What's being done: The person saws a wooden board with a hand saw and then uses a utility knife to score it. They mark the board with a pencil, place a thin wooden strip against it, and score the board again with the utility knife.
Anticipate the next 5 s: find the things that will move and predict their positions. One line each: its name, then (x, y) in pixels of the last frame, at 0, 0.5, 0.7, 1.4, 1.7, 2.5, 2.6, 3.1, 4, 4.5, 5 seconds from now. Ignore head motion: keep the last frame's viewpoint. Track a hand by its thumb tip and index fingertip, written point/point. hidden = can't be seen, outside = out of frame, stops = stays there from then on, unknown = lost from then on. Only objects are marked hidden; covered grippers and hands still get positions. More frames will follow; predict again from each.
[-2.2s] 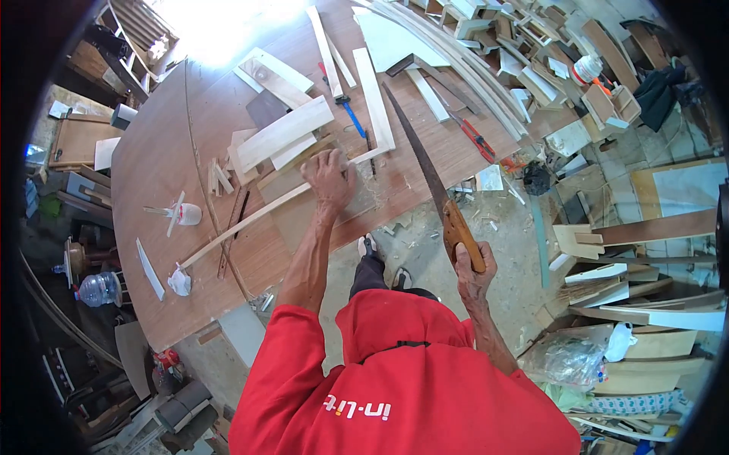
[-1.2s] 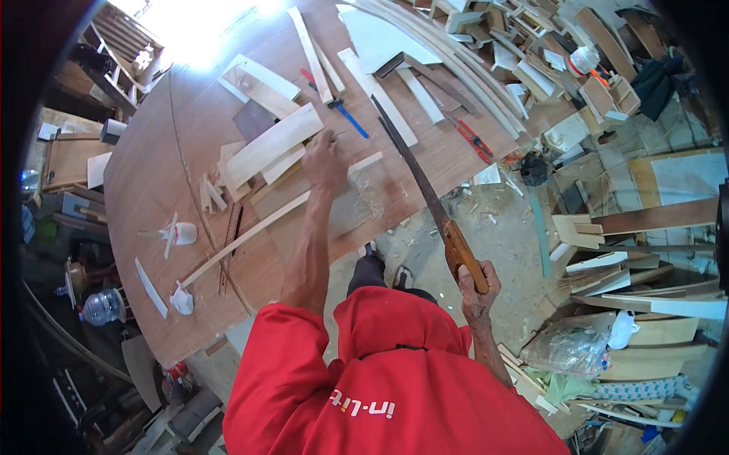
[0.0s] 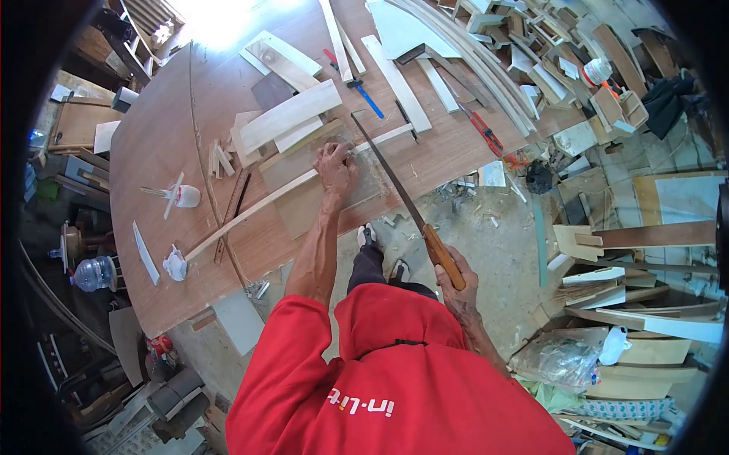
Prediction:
hand saw with wooden handle: (412, 209) (410, 214) (411, 216) (409, 230) (408, 232) (409, 231) (409, 234) (410, 236) (412, 238) (411, 232) (407, 226)
left hand: (349, 162)/(351, 148) (356, 151)/(351, 146) stops
right hand: (440, 266)/(447, 250) (433, 274)/(440, 251) (433, 276)/(441, 254) (429, 288)/(438, 264) (428, 289)/(438, 267) (427, 289)/(437, 267) (428, 291)/(438, 269) (430, 291)/(438, 270) (435, 292)/(442, 271) (434, 288)/(441, 267) (430, 283)/(438, 262)

